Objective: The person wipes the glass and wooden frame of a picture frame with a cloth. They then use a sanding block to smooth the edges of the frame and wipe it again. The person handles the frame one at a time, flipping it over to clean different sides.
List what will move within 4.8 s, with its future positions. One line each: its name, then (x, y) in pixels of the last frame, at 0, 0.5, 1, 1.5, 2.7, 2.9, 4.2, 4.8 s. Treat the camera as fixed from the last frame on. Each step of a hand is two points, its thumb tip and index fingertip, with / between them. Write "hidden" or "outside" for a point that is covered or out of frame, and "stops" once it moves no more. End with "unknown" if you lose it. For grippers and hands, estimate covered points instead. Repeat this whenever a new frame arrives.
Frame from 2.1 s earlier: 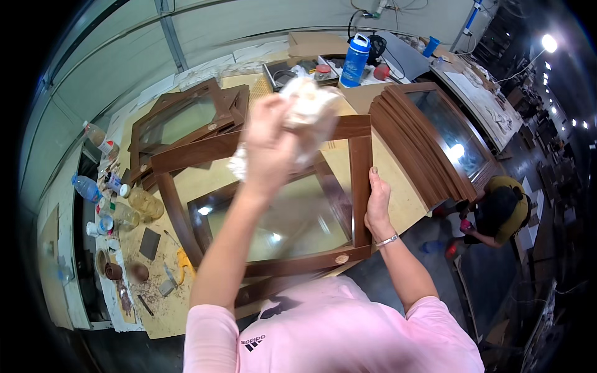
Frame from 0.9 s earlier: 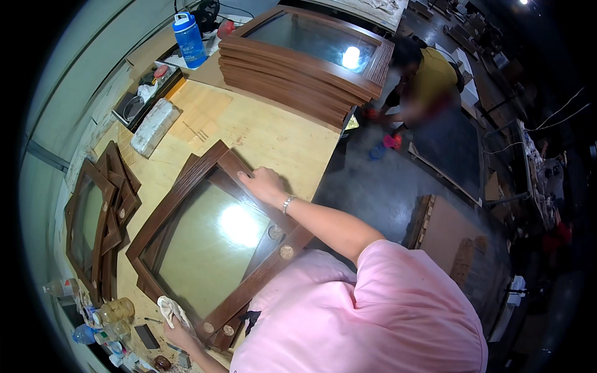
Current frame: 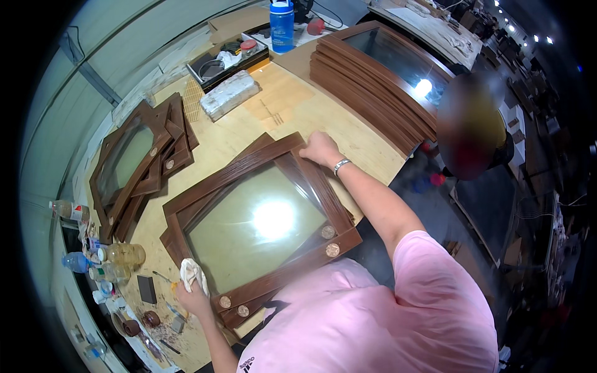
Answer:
stained white cloth: (193, 275) (195, 274) (195, 275) (194, 274) (194, 274) (193, 275) (255, 216) (275, 211)
left hand: (191, 281)/(186, 281) (193, 278)/(189, 282) (194, 279)/(189, 283) (193, 279)/(188, 281) (192, 278)/(187, 280) (191, 279)/(184, 279) (192, 273)/(194, 270) (249, 243)/(244, 228)
right hand: (303, 153)/(312, 150) (304, 154)/(314, 148) (304, 157)/(314, 150) (300, 155)/(310, 148) (303, 151)/(309, 150) (298, 146)/(301, 146) (303, 175)/(291, 172) (293, 181)/(266, 185)

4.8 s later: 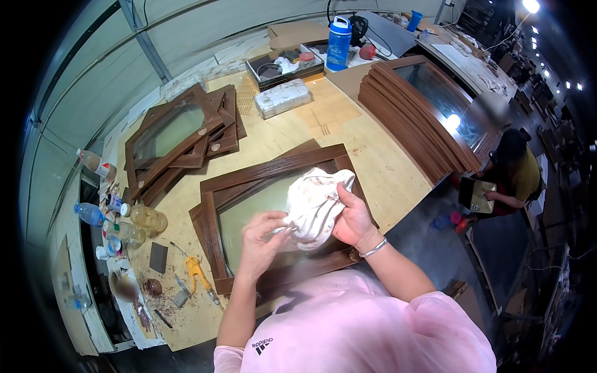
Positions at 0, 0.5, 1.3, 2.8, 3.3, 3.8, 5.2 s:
stained white cloth: (315, 205) (273, 206) (245, 213) (316, 194) (179, 260) (206, 288) (203, 260)
white-capped bottle of amber liquid: (146, 218) (146, 218) (146, 218) (146, 218) (146, 218) (146, 218) (181, 199)
left hand: (284, 230)/(283, 214) (199, 192)/(204, 197) (191, 185)/(193, 193) (274, 214)/(277, 206) (143, 305)/(146, 286) (174, 289)/(176, 275) (187, 250)/(185, 237)
right hand: (338, 181)/(312, 181) (337, 191)/(336, 169) (289, 213)/(284, 201) (341, 158)/(331, 156) (265, 178)/(265, 184) (196, 212)/(196, 201) (193, 200)/(177, 200)

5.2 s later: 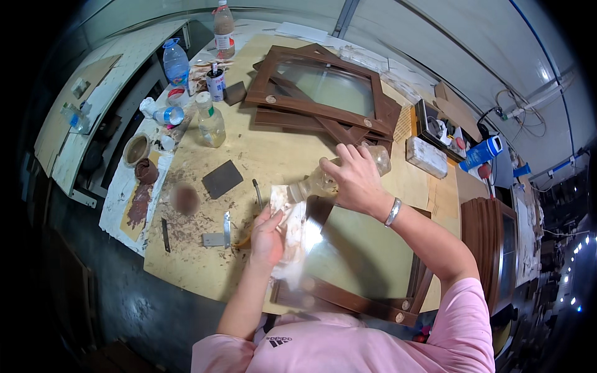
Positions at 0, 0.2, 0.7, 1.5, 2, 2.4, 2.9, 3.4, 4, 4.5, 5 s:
stained white cloth: (289, 233) (292, 233) (277, 232) (297, 231) (375, 195) (407, 208) (408, 200) (366, 185) (417, 238) (420, 246) (405, 271)
brown wooden frame with glass pane: (359, 252) (359, 252) (359, 252) (358, 252) (349, 248) (345, 246) (351, 252) (347, 250) (338, 249) (345, 244) (342, 243)
white-capped bottle of amber liquid: (340, 173) (346, 168) (293, 155) (268, 139) stops
left hand: (281, 211)/(285, 195) (283, 213)/(287, 197) (258, 219)/(260, 200) (306, 230)/(308, 207) (400, 227)/(410, 218) (424, 239)/(432, 228) (418, 226)/(427, 216) (385, 210)/(393, 195) (406, 278)/(418, 269) (404, 285)/(418, 277) (384, 317)/(398, 309)
right hand: (341, 182)/(327, 165) (344, 175)/(331, 159) (301, 169)/(298, 138) (414, 222)/(425, 212) (418, 254)/(430, 251) (413, 253)/(425, 250) (411, 246)/(420, 245) (407, 246)/(418, 243) (399, 289)/(409, 290) (409, 290)/(409, 292) (413, 292)/(409, 290)

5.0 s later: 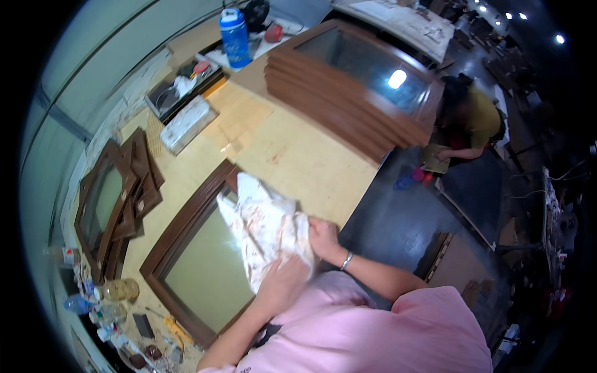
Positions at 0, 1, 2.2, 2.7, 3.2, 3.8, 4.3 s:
stained white cloth: (269, 231) (246, 263) (159, 269) (185, 323) (214, 308) (204, 310) (182, 324)
left hand: (302, 283)/(307, 263) (258, 321)/(259, 307) (170, 285)/(162, 275) (165, 348)/(170, 339) (250, 328)/(241, 310) (200, 339)/(196, 332) (165, 338)/(157, 333)
right hand: (310, 225)/(307, 225) (290, 220)/(298, 215) (291, 218)/(305, 209) (290, 217)/(304, 210) (289, 218)/(303, 209) (283, 245)/(279, 226) (296, 291)/(274, 282)

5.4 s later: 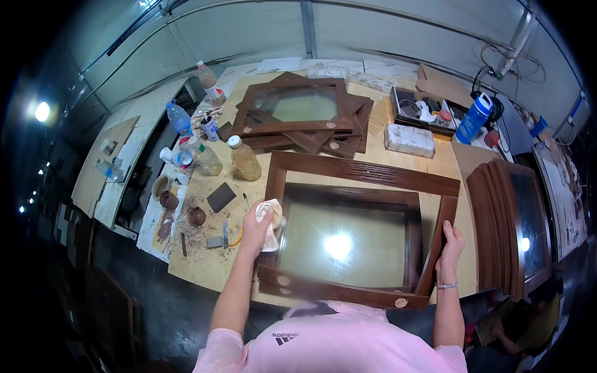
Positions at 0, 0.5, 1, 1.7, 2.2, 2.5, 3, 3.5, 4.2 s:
stained white cloth: (271, 222) (254, 206) (391, 292) (341, 253) (349, 278) stops
brown wooden frame with glass pane: (354, 233) (363, 222) (359, 231) (359, 232) (357, 232) (360, 229) (355, 227) (367, 225) (361, 228)
thin metal scraper blade: (226, 233) (226, 233) (226, 233) (226, 233) (226, 233) (226, 233) (233, 224) (294, 180) (241, 189)
left hand: (272, 213)/(268, 203) (244, 186)/(248, 184) (389, 292)/(395, 285) (364, 250)/(372, 234) (257, 228)/(256, 222) (227, 233)/(226, 228) (230, 230)/(229, 227) (295, 184)/(293, 175) (246, 198)/(243, 189)
right hand: (447, 222)/(451, 241) (468, 232)/(456, 233) (459, 232)/(448, 236) (455, 234)/(446, 243) (458, 231)/(448, 234) (458, 229)/(450, 231) (458, 228)/(446, 231) (461, 234)/(450, 238) (460, 236)/(449, 239)

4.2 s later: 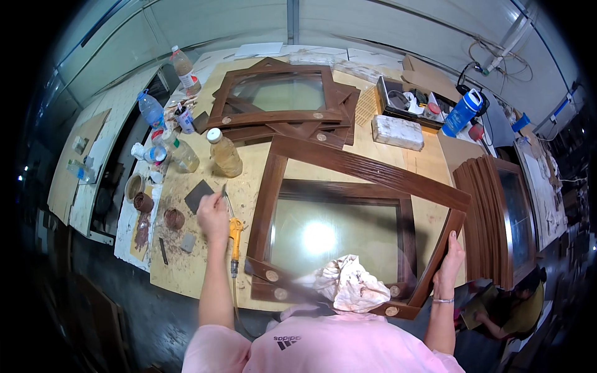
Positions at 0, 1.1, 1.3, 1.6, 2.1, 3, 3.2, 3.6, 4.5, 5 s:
stained white cloth: (348, 284) (280, 152) (400, 314) (457, 184) (398, 288) (251, 250) (258, 236) (262, 254) (257, 221) (242, 225)
brown wooden frame with glass pane: (353, 227) (356, 236) (352, 231) (352, 231) (357, 223) (348, 226) (346, 226) (348, 238) (357, 241) (347, 245)
thin metal scraper blade: (223, 190) (218, 216) (218, 216) (218, 216) (218, 216) (218, 216) (218, 216) (218, 216) hidden hidden
left hand: (228, 200)/(225, 190) (307, 178)/(306, 161) (386, 283)/(399, 279) (431, 206)/(450, 196) (379, 281)/(394, 273) (230, 232)/(234, 234) (246, 217)/(240, 213) (256, 233)/(251, 232) (246, 197)/(252, 202) (247, 230)/(258, 216)
right hand: (454, 233)/(443, 236) (453, 237)/(443, 243) (451, 234)/(439, 244) (453, 233)/(439, 245) (448, 220)/(435, 239) (432, 209)/(423, 228) (428, 210)/(417, 227) (427, 217)/(417, 228) (437, 248)/(438, 238) (422, 259)/(419, 246)

